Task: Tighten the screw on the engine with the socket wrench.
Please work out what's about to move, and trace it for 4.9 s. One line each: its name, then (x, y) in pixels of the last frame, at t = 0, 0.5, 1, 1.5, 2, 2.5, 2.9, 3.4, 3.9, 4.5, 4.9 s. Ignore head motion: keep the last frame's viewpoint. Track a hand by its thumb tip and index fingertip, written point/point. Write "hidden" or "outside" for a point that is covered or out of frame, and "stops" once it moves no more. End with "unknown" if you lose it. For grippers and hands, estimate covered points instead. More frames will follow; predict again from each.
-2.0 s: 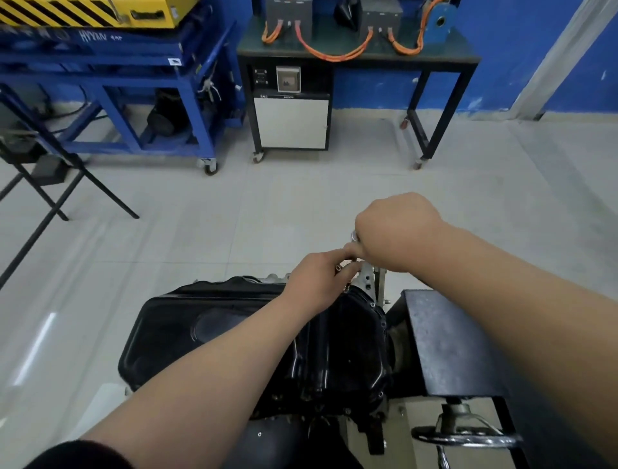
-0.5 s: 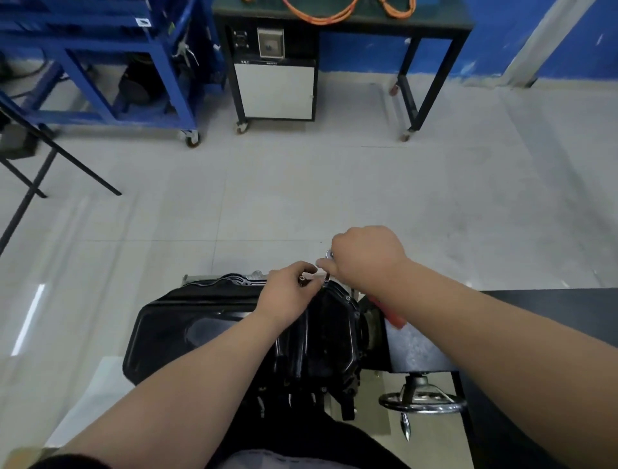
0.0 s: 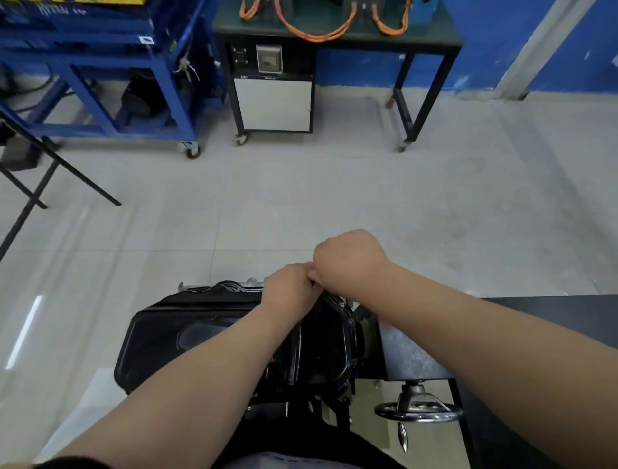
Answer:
socket wrench with red handle: (355, 295) (354, 266) (337, 273) (327, 272) (341, 235) (348, 302) (330, 312) (326, 227) (340, 307) (350, 299) (337, 278)
left hand: (314, 274)/(309, 285) (318, 273)/(308, 288) (310, 275)/(308, 290) (305, 279)/(306, 284) (315, 271)/(309, 279) (315, 270)/(310, 276) (307, 283)/(294, 278) (321, 268)/(311, 279) (319, 275)/(319, 278) (321, 272)/(320, 279) (315, 282)/(316, 287)
right hand: (319, 260)/(329, 268) (325, 264)/(326, 264) (320, 266)/(335, 272) (315, 269)/(320, 273) (324, 261)/(315, 258) (327, 261)/(334, 267) (310, 262)/(325, 274) (322, 255)/(312, 252) (321, 267)/(340, 277) (330, 257)/(336, 262) (325, 269)/(324, 268)

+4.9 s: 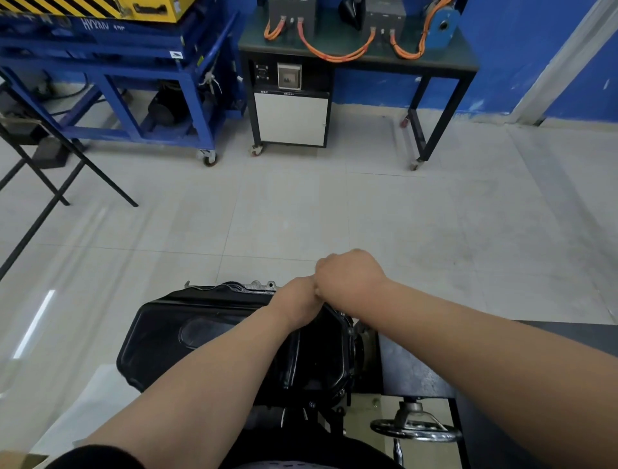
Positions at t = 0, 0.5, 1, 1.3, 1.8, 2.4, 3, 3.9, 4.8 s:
socket wrench with red handle: (338, 284) (353, 313) (336, 273) (354, 303) (360, 302) (357, 313) (356, 266) (332, 270) (342, 310)
left hand: (316, 287)/(317, 293) (318, 285)/(323, 286) (320, 281)/(319, 291) (318, 286)/(321, 295) (322, 281)/(323, 289) (317, 283)/(323, 288) (318, 283)/(324, 279) (324, 277)/(324, 289) (319, 283)/(324, 289)
right hand: (326, 274)/(325, 273) (333, 272)/(336, 271) (329, 271)/(324, 266) (331, 275)/(334, 277) (327, 267)/(334, 269) (330, 273)/(331, 275) (320, 274)/(300, 257) (326, 265)/(335, 268) (319, 269)/(333, 271)

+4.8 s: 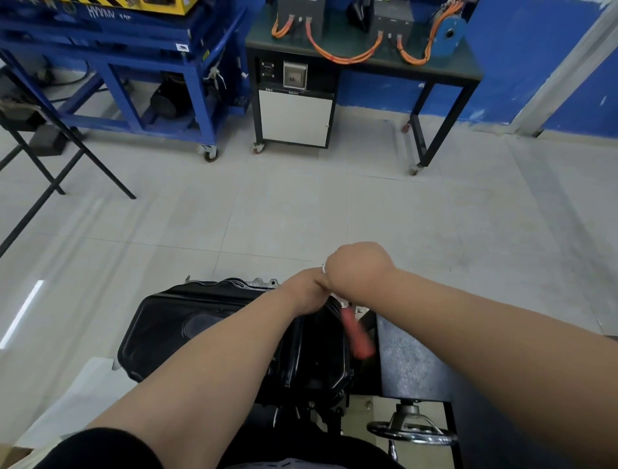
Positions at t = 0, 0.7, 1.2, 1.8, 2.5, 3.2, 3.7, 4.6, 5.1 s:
socket wrench with red handle: (347, 310) (360, 251) (360, 248) (356, 244) (339, 276) (362, 310) (366, 309) (356, 247) (364, 312)
right hand: (326, 269)/(339, 271) (337, 263)/(341, 260) (339, 263)/(338, 255) (340, 263)/(339, 257) (331, 274)/(341, 270) (327, 275)/(337, 277) (335, 274)/(343, 270) (333, 263)/(333, 261) (326, 275)/(349, 281)

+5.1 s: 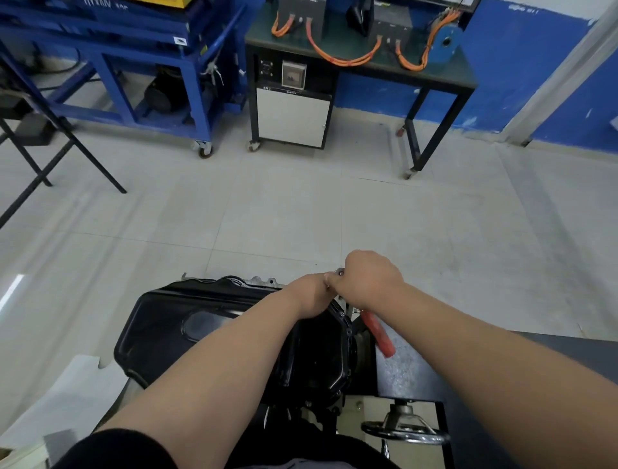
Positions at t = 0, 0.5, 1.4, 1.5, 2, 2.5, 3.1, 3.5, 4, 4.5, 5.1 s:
socket wrench with red handle: (365, 312) (341, 315) (328, 258) (325, 253) (309, 277) (329, 258) (332, 253) (340, 242) (360, 255) (329, 256) (312, 263)
handful of small metal screws: hidden hidden (300, 287) (300, 287) (295, 313) (295, 310) (295, 275) (286, 262) (297, 271) hidden hidden
left hand: (332, 285)/(336, 289) (320, 275)/(316, 283) (309, 258)/(313, 271) (307, 252)/(314, 271) (305, 261)/(314, 289) (316, 265)/(316, 284) (311, 255)/(306, 258) (289, 240)/(291, 243) (299, 246)/(302, 250) (297, 280)/(298, 281) (300, 282)/(289, 286)
right hand: (328, 275)/(351, 281) (327, 272)/(335, 294) (342, 267)/(326, 269) (322, 265)/(318, 265) (308, 287)/(296, 286) (323, 265)/(322, 264) (330, 253)/(324, 242) (353, 243)/(341, 239) (367, 255)/(360, 254) (336, 244)/(328, 241) (321, 251)/(315, 247)

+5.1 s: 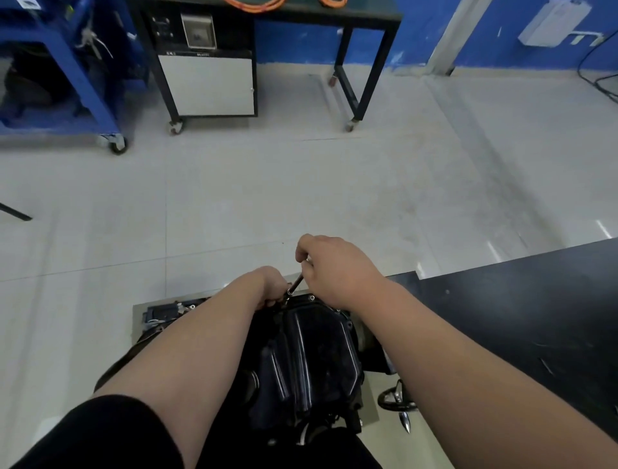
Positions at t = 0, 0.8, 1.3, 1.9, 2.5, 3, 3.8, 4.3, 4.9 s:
socket wrench with red handle: (301, 278) (297, 291) (288, 293) (293, 341) (320, 282) (330, 264) (327, 255) (303, 285) (303, 284)
left hand: (286, 290)/(276, 300) (281, 293)/(275, 305) (282, 293)/(279, 292) (282, 303)/(289, 315) (288, 290)/(279, 296) (297, 286)/(286, 290) (295, 287)/(285, 300) (278, 290)/(277, 301) (283, 291)/(278, 303)
right hand: (307, 262)/(298, 258) (299, 279)/(294, 272) (292, 284)/(286, 273) (276, 287)/(304, 295) (292, 282)/(293, 271) (305, 284)/(304, 269) (297, 280)/(298, 266) (278, 294)/(295, 280) (283, 283)/(293, 269)

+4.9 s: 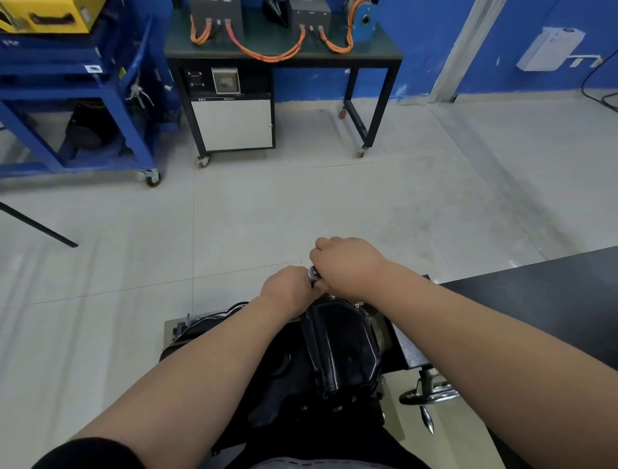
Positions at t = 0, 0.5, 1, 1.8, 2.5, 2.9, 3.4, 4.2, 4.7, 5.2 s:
socket wrench with red handle: (326, 274) (324, 270) (322, 315) (334, 306) (341, 303) (336, 305) (341, 309) (327, 272) (338, 250) (336, 312)
right hand: (310, 270)/(318, 260) (309, 269)/(319, 259) (304, 272)/(327, 276) (306, 266)/(326, 264) (307, 265)/(327, 258) (311, 273)/(331, 269) (309, 274)/(326, 275) (311, 271)/(319, 263) (316, 271)/(313, 266) (310, 277)/(333, 279)

